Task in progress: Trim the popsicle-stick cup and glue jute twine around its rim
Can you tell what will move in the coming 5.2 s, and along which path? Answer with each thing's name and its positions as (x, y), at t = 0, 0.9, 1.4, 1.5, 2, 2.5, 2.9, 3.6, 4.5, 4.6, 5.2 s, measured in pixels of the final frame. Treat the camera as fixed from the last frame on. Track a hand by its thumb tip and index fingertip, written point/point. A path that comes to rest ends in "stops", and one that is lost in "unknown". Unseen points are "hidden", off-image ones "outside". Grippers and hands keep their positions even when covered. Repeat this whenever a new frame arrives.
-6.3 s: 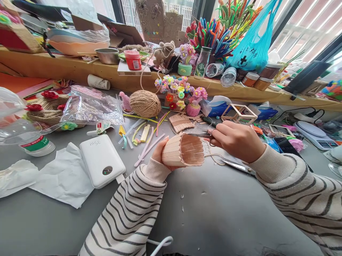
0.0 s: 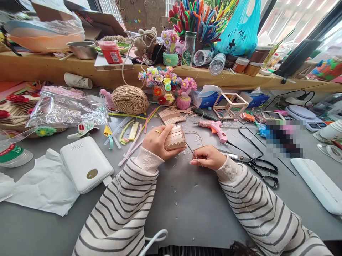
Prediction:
popsicle-stick cup: (173, 138) (173, 139) (173, 139) (173, 139) (174, 139) (175, 139) (175, 138) (178, 137) stops
right hand: (190, 162)/(202, 163) (186, 165)/(198, 165) (186, 163)/(198, 169) (186, 163)/(199, 168) (188, 167)/(204, 166) (190, 164)/(202, 170) (187, 161)/(199, 169) (192, 155)/(197, 164) (191, 156)/(203, 161) (190, 156)/(203, 162) (192, 156)/(198, 166)

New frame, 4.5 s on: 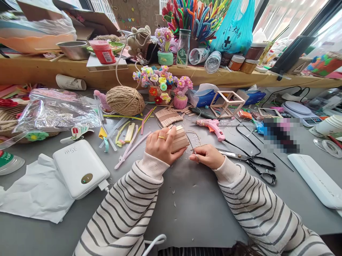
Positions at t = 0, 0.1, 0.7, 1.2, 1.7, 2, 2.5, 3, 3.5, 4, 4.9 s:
right hand: (188, 156)/(201, 161) (188, 156)/(201, 161) (190, 157)/(196, 166) (191, 159)/(207, 162) (191, 160)/(207, 162) (190, 158)/(205, 164) (194, 160)/(201, 167) (191, 160)/(200, 167) (189, 158)/(202, 166) (194, 160)/(197, 170) (190, 159)/(198, 168)

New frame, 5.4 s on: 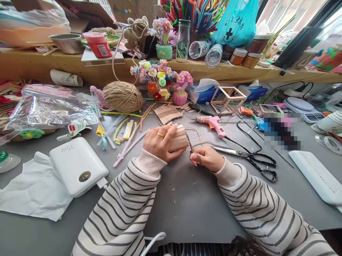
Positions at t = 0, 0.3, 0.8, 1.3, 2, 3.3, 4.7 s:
popsicle-stick cup: (176, 139) (175, 138) (176, 138) (175, 137) (149, 128) (160, 133) (171, 133)
small metal scissors: (192, 149) (191, 148) (193, 149) (192, 150) (192, 145) (193, 141) (194, 141)
left hand: (184, 147)/(176, 125) (184, 145)/(174, 124) (184, 145)/(174, 124) (184, 145)/(174, 124) (148, 128)/(130, 114) (163, 135)/(165, 134) (182, 140)/(185, 142)
right hand: (189, 156)/(196, 166) (187, 154)/(197, 164) (190, 157)/(198, 164) (186, 157)/(198, 165) (187, 154)/(201, 155) (188, 148)/(196, 152) (193, 143)/(200, 148)

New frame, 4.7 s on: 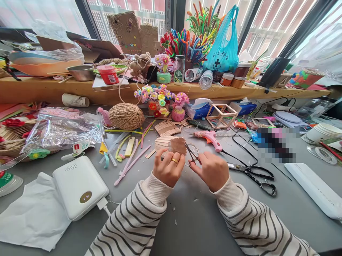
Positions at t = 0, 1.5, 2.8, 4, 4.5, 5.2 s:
left hand: (182, 156)/(185, 157) (180, 157)/(184, 157) (181, 158)/(184, 158) (180, 163)/(169, 143) (177, 158)/(163, 140) (174, 156)/(167, 142)
right hand: (193, 158)/(200, 163) (188, 163)/(199, 170) (192, 159)/(199, 166) (191, 162)/(201, 171) (192, 159)/(202, 168) (184, 168)/(197, 169)

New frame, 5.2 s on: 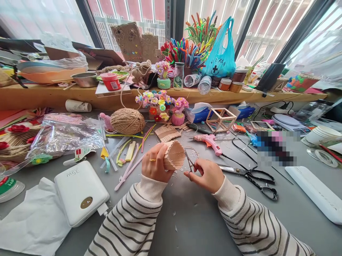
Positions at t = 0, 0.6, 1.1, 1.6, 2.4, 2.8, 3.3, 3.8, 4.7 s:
left hand: (175, 160)/(167, 146) (174, 160)/(172, 148) (175, 160)/(172, 149) (177, 162)/(168, 146) (177, 162)/(169, 148) (176, 162)/(171, 150) (177, 162)/(169, 149) (178, 163)/(171, 150) (182, 166)/(169, 148)
right hand: (185, 172)/(197, 173) (190, 169)/(200, 175) (192, 166)/(200, 173) (193, 168)/(203, 175) (193, 167)/(201, 175) (192, 171)/(201, 176) (192, 169)/(199, 175) (191, 170)/(202, 176) (192, 168)/(203, 175)

